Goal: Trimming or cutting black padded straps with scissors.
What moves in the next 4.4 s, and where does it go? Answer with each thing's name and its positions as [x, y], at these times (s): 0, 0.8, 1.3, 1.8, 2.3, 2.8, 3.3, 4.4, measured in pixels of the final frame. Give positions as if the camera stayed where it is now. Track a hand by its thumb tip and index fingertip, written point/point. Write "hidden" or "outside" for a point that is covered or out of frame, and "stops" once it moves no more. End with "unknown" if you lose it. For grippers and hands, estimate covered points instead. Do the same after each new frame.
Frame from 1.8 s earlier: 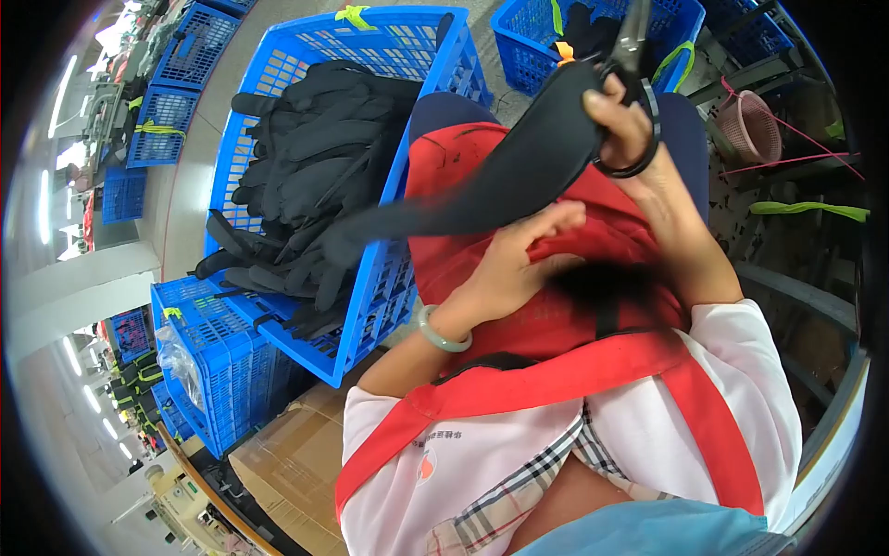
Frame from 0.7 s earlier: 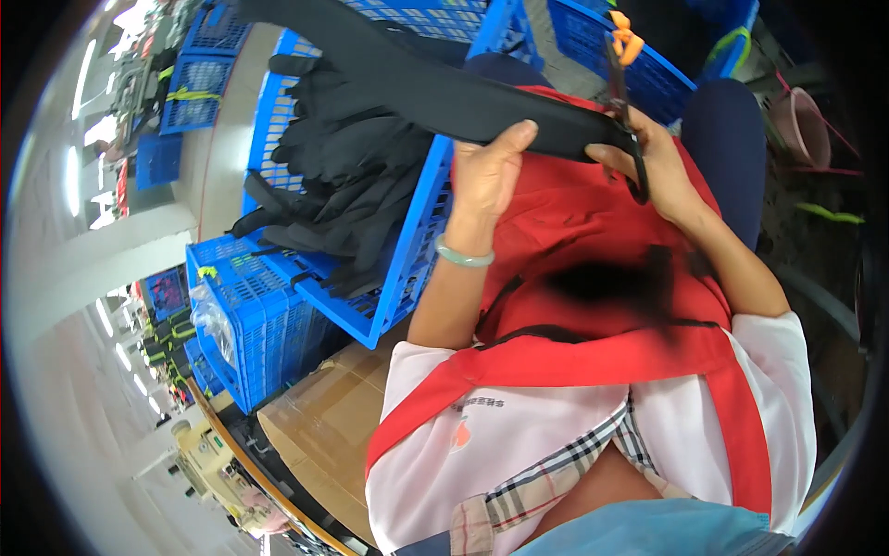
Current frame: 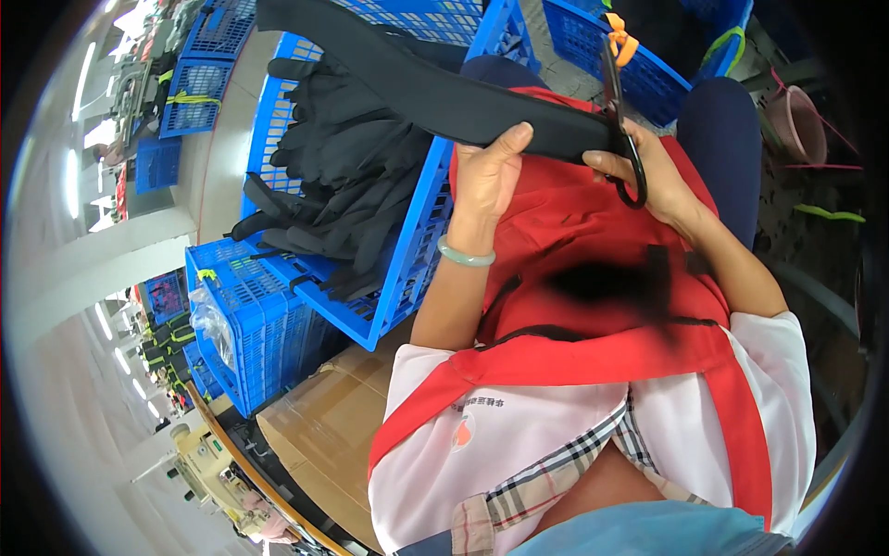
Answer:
black-handled scissors: [617, 114] [604, 161] [603, 165] [610, 164] [611, 168] [601, 166] [603, 169] [659, 46]
black padded strap: [433, 95] [430, 99] [426, 102] [430, 106] [449, 110] [451, 112] [449, 113] [590, 119]
left hand: [529, 133]/[503, 100] [515, 124]/[493, 97] [515, 125]/[491, 95] [533, 144]/[513, 120] [545, 166]/[530, 130] [533, 156]/[515, 127] [543, 161]/[524, 131] [535, 234]/[546, 193]
right hand: [583, 159]/[582, 138] [595, 218]/[611, 173] [597, 223]/[613, 189] [606, 222]/[631, 186] [610, 220]/[630, 177] [601, 231]/[614, 170] [605, 234]/[617, 170] [662, 68]/[655, 50]

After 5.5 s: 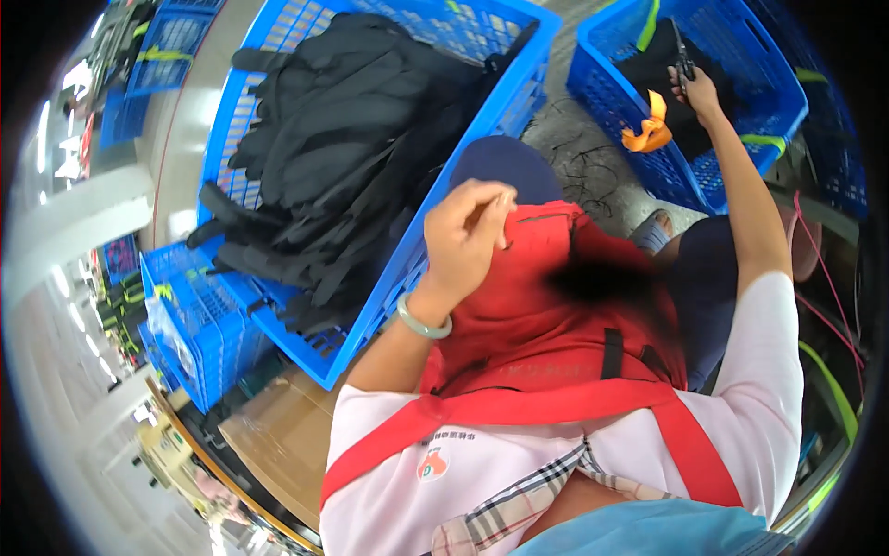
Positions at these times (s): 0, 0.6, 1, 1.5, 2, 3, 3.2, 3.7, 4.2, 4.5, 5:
black-handled scissors: [683, 63] [660, 138] [659, 126] [604, 239] [604, 256] [574, 282] [578, 271] [582, 274] [582, 290] [588, 285] [595, 291]
black padded strap: hidden [482, 55] [258, 84] [494, 203] [500, 223] [479, 241] [468, 239] [474, 248] [478, 256] [479, 266] [470, 275]
left hand: [506, 205]/[510, 200] [470, 13]/[451, 18] [75, 269]/[70, 223] [481, 224]/[489, 175] [508, 255]/[513, 204] [516, 270]/[509, 233] [512, 270]/[506, 234] [511, 276]/[511, 240] [511, 276]/[510, 249] [516, 288]/[512, 257] [508, 299]/[499, 273]
right hand: [672, 68]/[668, 70] [638, 159]/[643, 148] [602, 171]/[640, 128] [560, 280]/[585, 264] [565, 297]/[585, 280] [549, 332]/[581, 273] [555, 330]/[583, 279] [557, 338]/[591, 277] [555, 343]/[587, 300] [563, 333]/[592, 294] [564, 343]/[606, 299]

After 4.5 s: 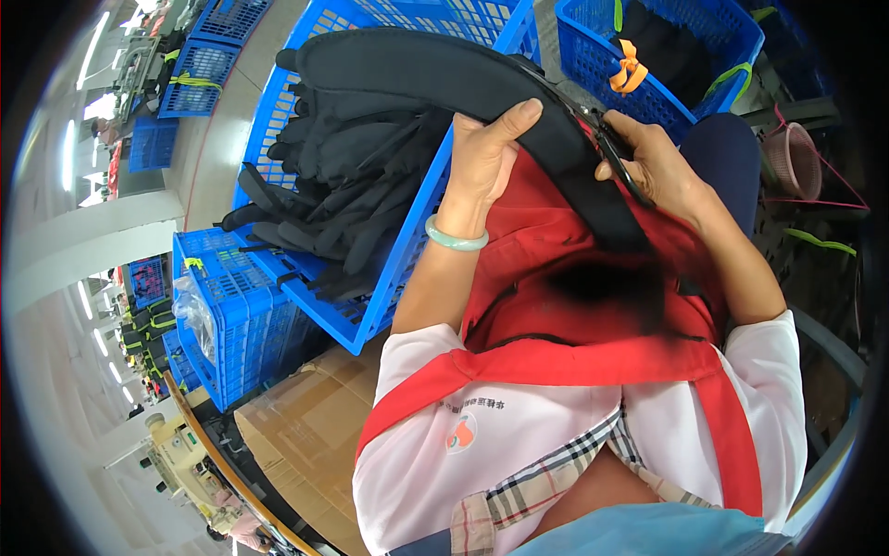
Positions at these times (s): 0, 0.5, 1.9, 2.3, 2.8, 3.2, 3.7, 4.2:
black-handled scissors: [594, 129] [597, 115] [594, 114] [593, 103] [592, 88] [583, 84] [587, 71] outside
black padded strap: [497, 88] [490, 74] [498, 85] [496, 79] [505, 74] [503, 76] [510, 64] [317, 1]
left hand: [529, 102]/[520, 78] [522, 90]/[510, 69] [531, 101]/[519, 76] [496, 76]/[473, 47] [518, 81]/[498, 50] [476, 60]/[456, 32] [500, 56]/[473, 24] outside
right hand: [587, 174]/[603, 148] [588, 165]/[612, 131] [589, 170]/[612, 127] [584, 161]/[609, 118] [593, 150]/[613, 98] [586, 143]/[610, 91] [584, 133]/[610, 80] [588, 42]/[612, 25]

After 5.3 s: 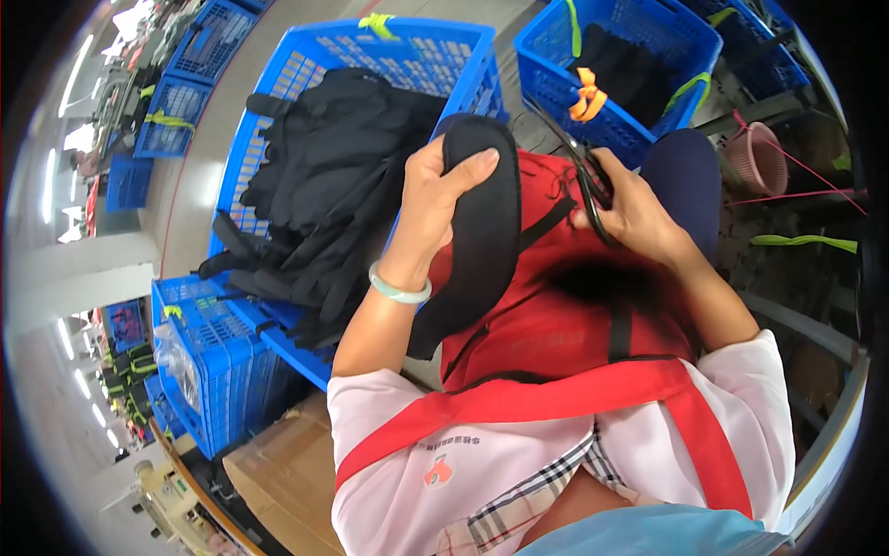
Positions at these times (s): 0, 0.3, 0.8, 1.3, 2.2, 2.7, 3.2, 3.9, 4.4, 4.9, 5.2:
black-handled scissors: [579, 158] [563, 185] [544, 184] [560, 174] [608, 200] [638, 213] [650, 219] [656, 211] [654, 199] [678, 169] [632, 203]
black padded strap: [483, 247] [484, 253] [487, 257] [493, 260] [508, 282] [521, 293] [526, 305] [525, 313] [521, 305] [534, 201] [492, 217]
left hand: [494, 157]/[496, 146] [486, 154]/[487, 141] [482, 156]/[484, 145] [500, 167]/[499, 156] [545, 216]/[546, 201] [576, 250]/[579, 227] [592, 267]/[599, 243] [602, 282]/[607, 263] [563, 278]/[567, 226] [539, 252]/[577, 176] [524, 207]/[560, 183]
right hand: [572, 217]/[586, 165] [554, 254]/[576, 192] [532, 236]/[562, 199] [552, 228]/[575, 190] [608, 259]/[617, 216] [648, 272]/[663, 220] [662, 280]/[675, 217] [686, 272]/[692, 193] [681, 252]/[694, 190] [662, 225]/[684, 173] [627, 240]/[653, 209]

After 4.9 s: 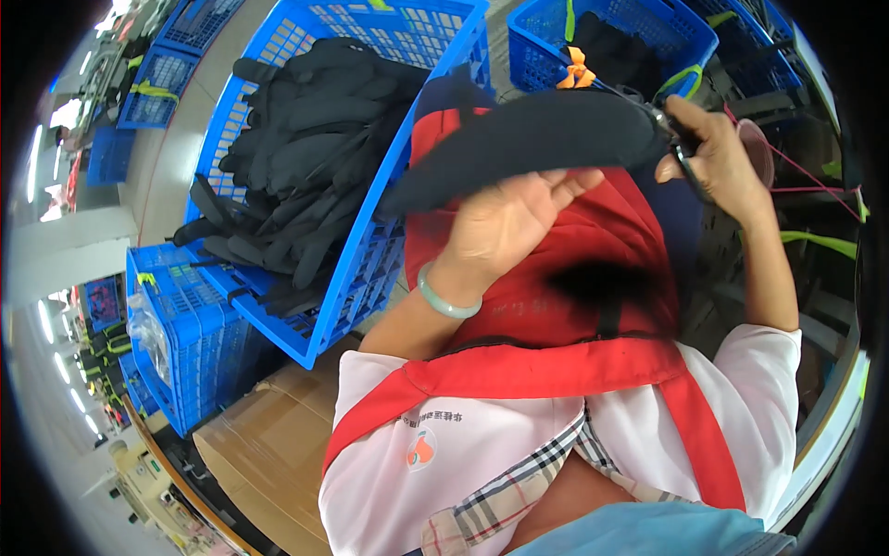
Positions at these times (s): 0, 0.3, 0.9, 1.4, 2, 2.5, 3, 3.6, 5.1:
black-handled scissors: [665, 128] [617, 165] [577, 177] [568, 191] [571, 196] [572, 195] [567, 198] [568, 198] [553, 194]
black padded strap: [518, 136] [474, 156] [420, 116] [430, 129] [429, 138] [436, 143] stops
left hand: [523, 181]/[562, 121] [508, 146]/[545, 131] [530, 155]/[529, 139] [514, 163]/[516, 151] [505, 169]/[506, 156] [502, 176]/[496, 154] [512, 184]/[504, 164] [514, 185]/[506, 165] [481, 174]/[476, 154]
right hand: [649, 180]/[671, 133] [611, 200]/[638, 173] [571, 214]/[593, 186] [568, 253]/[575, 191] [569, 242]/[573, 217] [571, 241]/[588, 214] [576, 269]/[580, 201] [568, 249]/[586, 215] [557, 242]/[569, 206]

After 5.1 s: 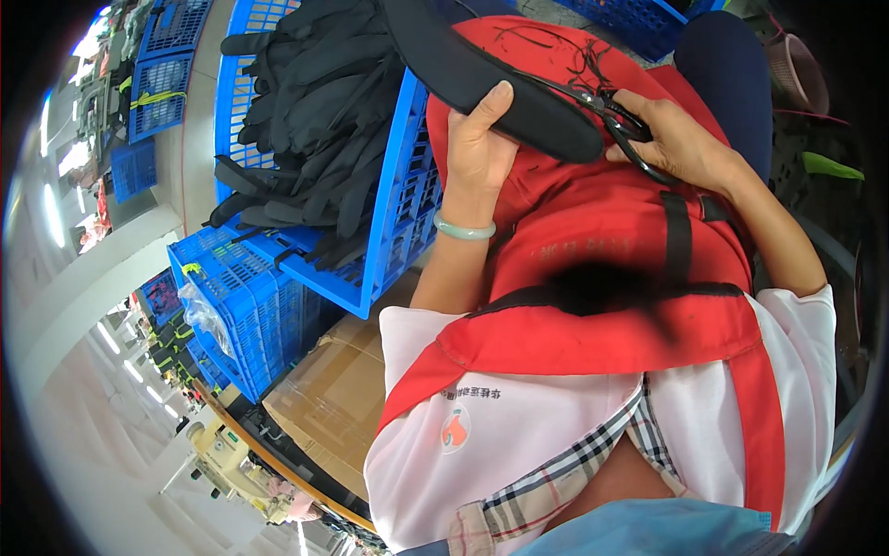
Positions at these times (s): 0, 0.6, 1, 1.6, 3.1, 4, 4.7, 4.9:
black-handled scissors: [600, 107] [598, 114] [607, 116] [594, 111] [610, 100] [587, 98] [622, 77] [575, 80]
black padded strap: [454, 68] [455, 68] [436, 67] [435, 66] [432, 70] [429, 54] [468, 83] [484, 83]
left hand: [509, 93]/[499, 70] [517, 94]/[503, 73] [504, 94]/[488, 68] [516, 98]/[497, 69] [498, 94]/[479, 65] [533, 104]/[515, 73] [465, 86]/[449, 54] [494, 93]/[474, 56]
right hand: [612, 164]/[621, 120] [613, 176]/[610, 111] [619, 185]/[615, 112] [605, 145]/[607, 108] [588, 106]/[591, 104] [589, 137]/[599, 115] [624, 108]/[613, 73] [602, 130]/[598, 90]

